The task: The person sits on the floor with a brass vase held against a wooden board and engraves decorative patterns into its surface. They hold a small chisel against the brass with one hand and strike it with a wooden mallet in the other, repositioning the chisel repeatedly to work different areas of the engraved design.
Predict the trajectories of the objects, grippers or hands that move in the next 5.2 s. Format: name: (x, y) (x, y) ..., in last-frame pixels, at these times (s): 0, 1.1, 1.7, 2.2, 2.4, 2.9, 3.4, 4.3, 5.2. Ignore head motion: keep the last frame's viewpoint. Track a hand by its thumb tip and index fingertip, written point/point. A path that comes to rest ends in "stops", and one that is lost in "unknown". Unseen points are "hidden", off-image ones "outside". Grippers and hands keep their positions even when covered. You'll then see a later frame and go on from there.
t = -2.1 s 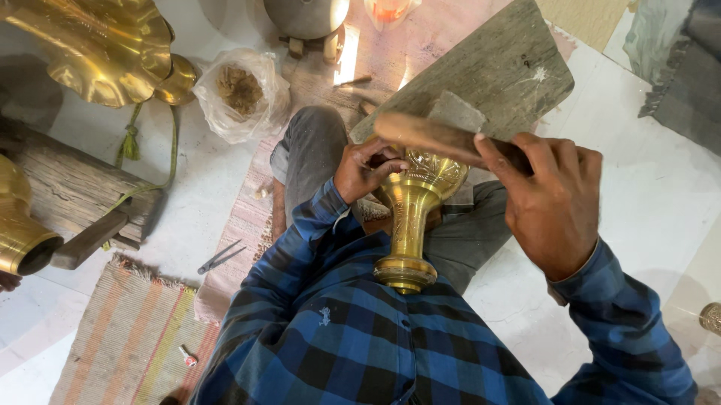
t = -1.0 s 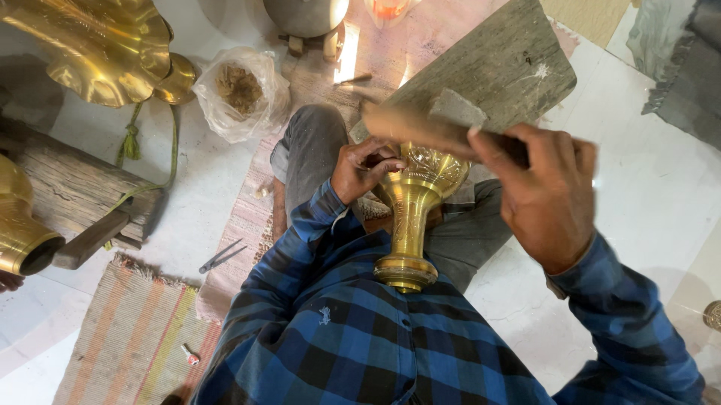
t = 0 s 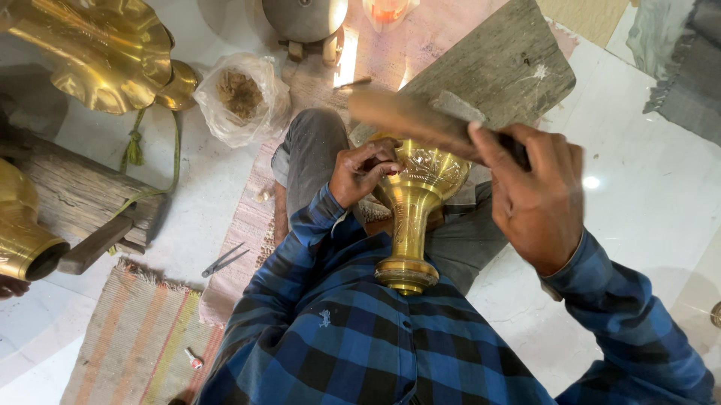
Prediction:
flat wooden mallet: (451, 130) (445, 138) (455, 145) (437, 143) (446, 145) (432, 139) (427, 133) (421, 136) (461, 218)
small metal chisel: (381, 154) (375, 157) (374, 159) (374, 160) (373, 161) (371, 161) (370, 159) (367, 159) (312, 143)
left hand: (393, 166)/(395, 146) (391, 169)/(390, 160) (388, 169)/(389, 152) (388, 171)/(390, 160) (386, 169)/(386, 153) (386, 169)/(387, 161) (381, 168)/(382, 151) (380, 169)/(379, 150) (331, 147)/(306, 127)
right hand: (496, 164)/(474, 124) (497, 169)/(465, 134) (502, 170)/(458, 136) (493, 167)/(453, 134) (499, 168)/(455, 137) (487, 166)/(449, 129) (481, 170)/(455, 126) (469, 167)/(441, 125) (449, 232)/(453, 219)

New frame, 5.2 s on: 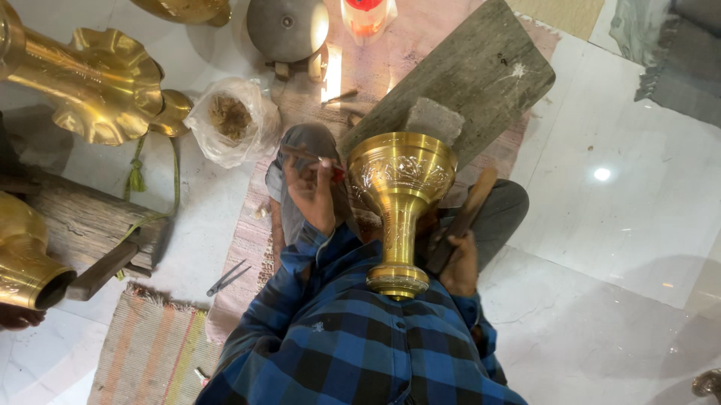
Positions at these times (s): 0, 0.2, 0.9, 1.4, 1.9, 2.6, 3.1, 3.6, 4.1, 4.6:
flat wooden mallet: (462, 220) (475, 228) (426, 263) (372, 280) (355, 294) (500, 239) (469, 245) (467, 242) (489, 248) (486, 246)
small metal chisel: (306, 158) (334, 188) (363, 219) (339, 218) (355, 239) (360, 163) (450, 177) (446, 197) stops
left hand: (325, 160)/(300, 143) (348, 197)/(336, 178) (374, 228)/(376, 215) (346, 225)/(342, 215) (357, 250)/(356, 264) (376, 168)/(375, 152) (431, 196)/(449, 173) (424, 204)/(456, 195) (422, 198)/(453, 193) (420, 195)/(455, 183)
right hand: (451, 235)/(454, 222) (438, 241)/(444, 237) (403, 297)/(413, 261) (398, 288)/(393, 245) (396, 293)/(380, 260) (472, 248)/(494, 236) (441, 266)/(466, 244) (450, 263)/(473, 245) (469, 267)/(505, 245) (475, 261)/(503, 236)

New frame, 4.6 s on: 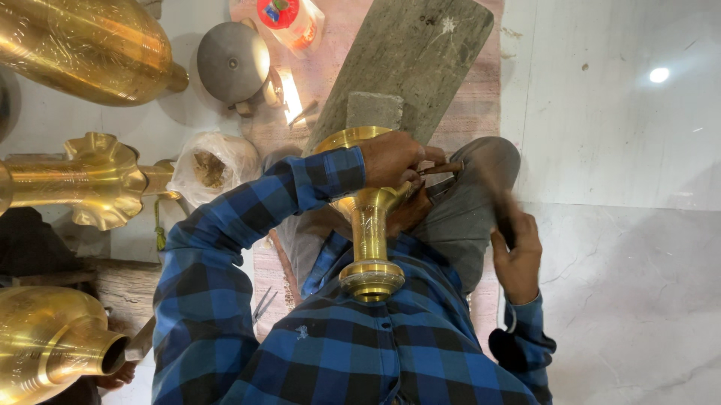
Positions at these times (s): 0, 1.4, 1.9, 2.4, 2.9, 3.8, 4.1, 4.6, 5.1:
flat wooden mallet: (501, 208) (521, 192) (526, 188) (534, 182) (542, 175) (520, 180) (540, 166) (539, 161) (539, 157)
small metal chisel: (437, 170) (437, 165) (435, 163) (434, 161) (433, 161) (431, 158) stops
left hand: (415, 179)/(447, 155) (416, 177)/(445, 155) (416, 174)/(443, 153) (412, 172)/(443, 151) (409, 171)/(441, 151) (409, 167)/(438, 146) (406, 170)/(435, 149) (405, 169)/(434, 145) (405, 169)/(432, 143)
right hand: (495, 227)/(516, 192) (502, 222)/(525, 187) (508, 221)/(532, 185) (513, 217)/(538, 181) (513, 215)/(535, 181) (512, 209)/(533, 172) (519, 208)/(539, 169) (519, 205)/(535, 167) (517, 203)/(539, 163)

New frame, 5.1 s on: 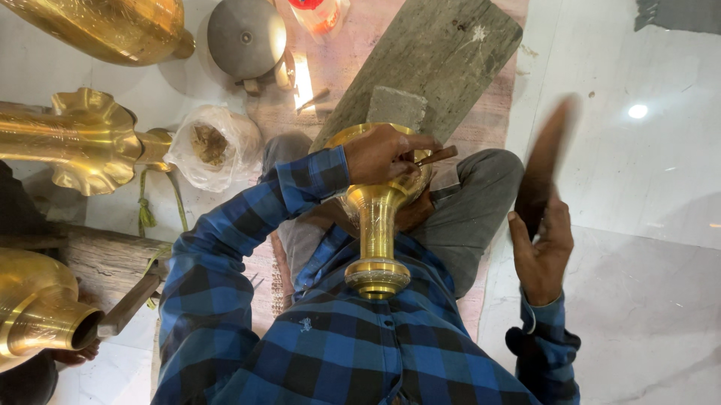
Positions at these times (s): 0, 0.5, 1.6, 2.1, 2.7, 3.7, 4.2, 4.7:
flat wooden mallet: (541, 174) (544, 170) (540, 169) (546, 165) (502, 167) (500, 163) (497, 161) (496, 159)
small metal chisel: (434, 158) (431, 158) (432, 158) (428, 156) (426, 156) (422, 155) stops
right hand: (514, 217)/(541, 181) (517, 214)/(550, 175) (527, 208)/(546, 170) (527, 209)/(548, 170) (525, 202)/(534, 162) (529, 194)/(537, 157) (529, 191)/(537, 153) (529, 190)/(526, 150)

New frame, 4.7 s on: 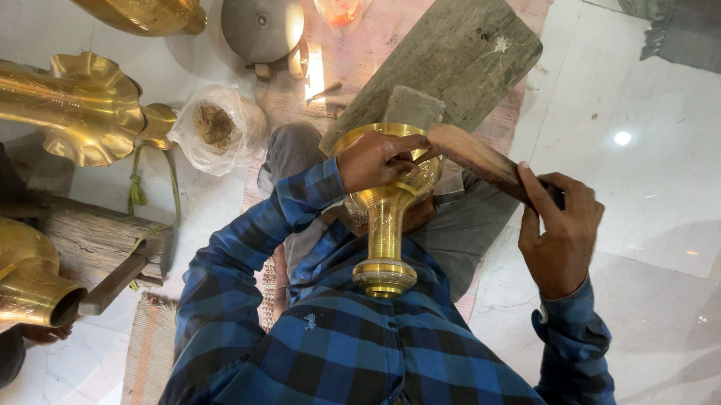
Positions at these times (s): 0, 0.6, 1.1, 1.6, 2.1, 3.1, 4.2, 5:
flat wooden mallet: (500, 170) (528, 161) (538, 156) (530, 152) (526, 146) (494, 152) (520, 136) (496, 142)
left hand: (415, 171)/(437, 143) (412, 169)/(431, 139) (411, 168)/(432, 139) (411, 168)/(430, 137) (411, 166)/(429, 139) (412, 166)/(428, 135) (411, 167)/(422, 132) (411, 165)/(417, 132)
right hand: (529, 203)/(531, 164) (532, 197)/(540, 157) (530, 195)/(545, 156) (526, 192)/(536, 151) (524, 189)/(529, 148) (532, 184)/(531, 141) (531, 178)/(525, 136) (539, 169)/(514, 131)

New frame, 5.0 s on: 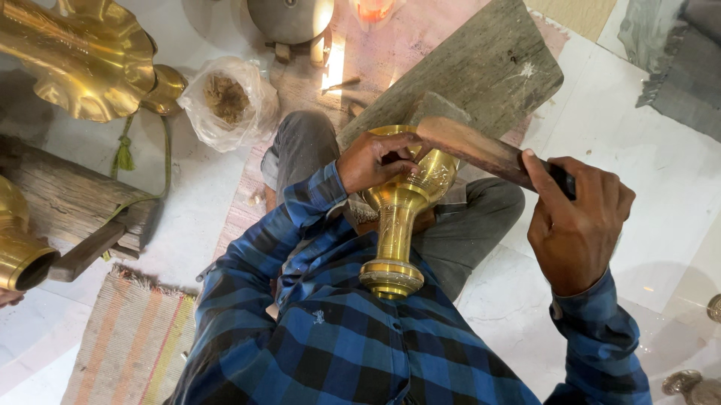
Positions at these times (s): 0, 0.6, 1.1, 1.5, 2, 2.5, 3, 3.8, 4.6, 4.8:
flat wooden mallet: (505, 161) (514, 150) (502, 148) (515, 143) (504, 143) (489, 141) (493, 151) (488, 134) (485, 127) (470, 132)
small metal chisel: (420, 154) (418, 151) (416, 151) (413, 151) (411, 152) (409, 152) (404, 152) (403, 149) (399, 149) (397, 150)
left hand: (414, 170)/(426, 139) (413, 168)/(425, 138) (411, 167)/(423, 140) (410, 168)/(419, 140) (408, 166)/(417, 138) (406, 167)/(416, 138) (403, 167)/(411, 137) (399, 167)/(405, 136) (395, 165)/(402, 133) (396, 165)/(398, 135)
right hand: (540, 193)/(526, 153) (531, 189)/(533, 145) (529, 189)/(531, 144) (532, 188)/(523, 145) (521, 181)/(517, 136) (526, 183)/(517, 138) (528, 174)/(503, 135) (521, 169)/(508, 127) (519, 167)/(501, 122) (512, 171)/(495, 124)

